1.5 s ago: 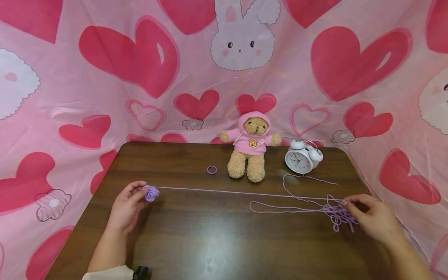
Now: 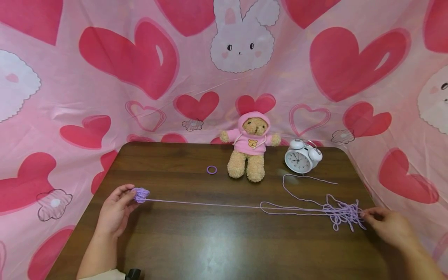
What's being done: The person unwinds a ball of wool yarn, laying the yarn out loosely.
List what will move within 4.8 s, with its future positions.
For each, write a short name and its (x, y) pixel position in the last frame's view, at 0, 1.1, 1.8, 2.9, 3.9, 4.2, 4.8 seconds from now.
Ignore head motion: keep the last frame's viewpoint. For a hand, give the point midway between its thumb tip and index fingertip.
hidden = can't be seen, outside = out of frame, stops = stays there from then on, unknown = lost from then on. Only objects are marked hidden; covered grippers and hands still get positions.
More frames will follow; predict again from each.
purple ball of yarn: (141, 195) (149, 195) (157, 193) (174, 188) (198, 190) (204, 193) (211, 194)
left hand: (132, 190) (142, 189) (150, 187) (168, 187) (192, 188) (198, 191) (206, 194)
right hand: (367, 216) (359, 206) (323, 194) (274, 190) (234, 198) (223, 201) (217, 200)

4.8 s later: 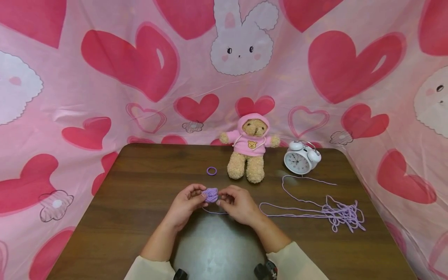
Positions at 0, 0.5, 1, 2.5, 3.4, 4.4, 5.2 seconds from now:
purple ball of yarn: (211, 195) (211, 194) (203, 193) (188, 202) (173, 202) (163, 203) (147, 204)
left hand: (206, 195) (206, 195) (197, 192) (183, 196) (169, 195) (158, 195) (141, 194)
right hand: (217, 201) (218, 202) (226, 205) (258, 195) (288, 194) (324, 198) (357, 199)

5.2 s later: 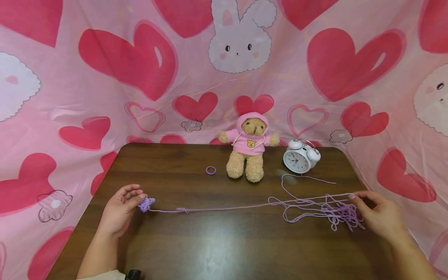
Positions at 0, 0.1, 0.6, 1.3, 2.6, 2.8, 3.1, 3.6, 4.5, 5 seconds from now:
purple ball of yarn: (146, 204) (143, 204) (127, 201) (124, 202) (158, 197) (164, 197) (176, 197) (192, 201) (211, 207) (208, 206)
left hand: (139, 194) (136, 193) (117, 192) (114, 192) (151, 187) (158, 186) (170, 187) (187, 190) (208, 194) (206, 194)
right hand: (356, 198) (361, 199) (377, 201) (361, 209) (301, 192) (287, 191) (271, 192) (250, 197) (218, 204) (216, 204)

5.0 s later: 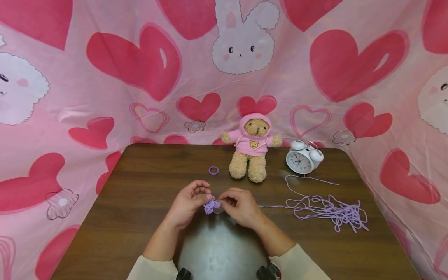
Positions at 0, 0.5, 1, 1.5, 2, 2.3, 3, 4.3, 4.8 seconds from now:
purple ball of yarn: (211, 206) (203, 203) (193, 203) (188, 206) (180, 205) (174, 206) (168, 204) (154, 196) (144, 195)
left hand: (209, 193) (200, 192) (190, 192) (186, 195) (178, 194) (173, 194) (168, 194) (152, 195) (139, 195)
right hand: (219, 203) (230, 203) (246, 200) (262, 194) (279, 190) (293, 189) (321, 186) (358, 193) (371, 196)

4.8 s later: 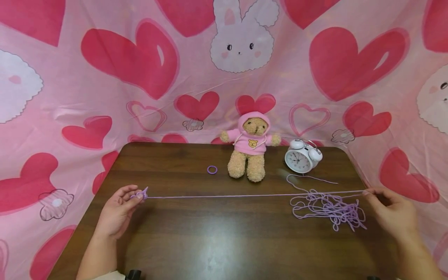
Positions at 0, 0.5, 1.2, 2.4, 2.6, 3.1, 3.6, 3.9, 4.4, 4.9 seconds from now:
purple ball of yarn: (141, 194) (127, 195) (130, 197) (157, 193) (165, 191) (184, 191) (203, 192) (211, 196) (218, 197) (214, 196)
left hand: (136, 194) (122, 195) (125, 195) (154, 191) (162, 188) (182, 187) (200, 189) (209, 192) (217, 193) (213, 194)
right hand: (370, 195) (379, 201) (363, 208) (330, 191) (318, 188) (287, 184) (255, 189) (240, 194) (223, 202) (226, 201)

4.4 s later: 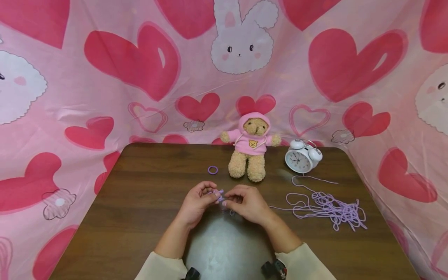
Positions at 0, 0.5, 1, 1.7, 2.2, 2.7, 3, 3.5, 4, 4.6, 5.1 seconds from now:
purple ball of yarn: (219, 197) (215, 195) (209, 198) (197, 194) (186, 193) (235, 206) (235, 207) (235, 206) (236, 209) (204, 198) (184, 193)
left hand: (217, 193) (214, 194) (207, 194) (193, 192) (183, 190) (177, 190) (191, 193) (226, 207) (233, 215) (198, 200) (178, 193)
right hand: (224, 202) (226, 200) (238, 200) (260, 197) (277, 196) (288, 199) (291, 199) (292, 199) (293, 200) (302, 198) (309, 198)

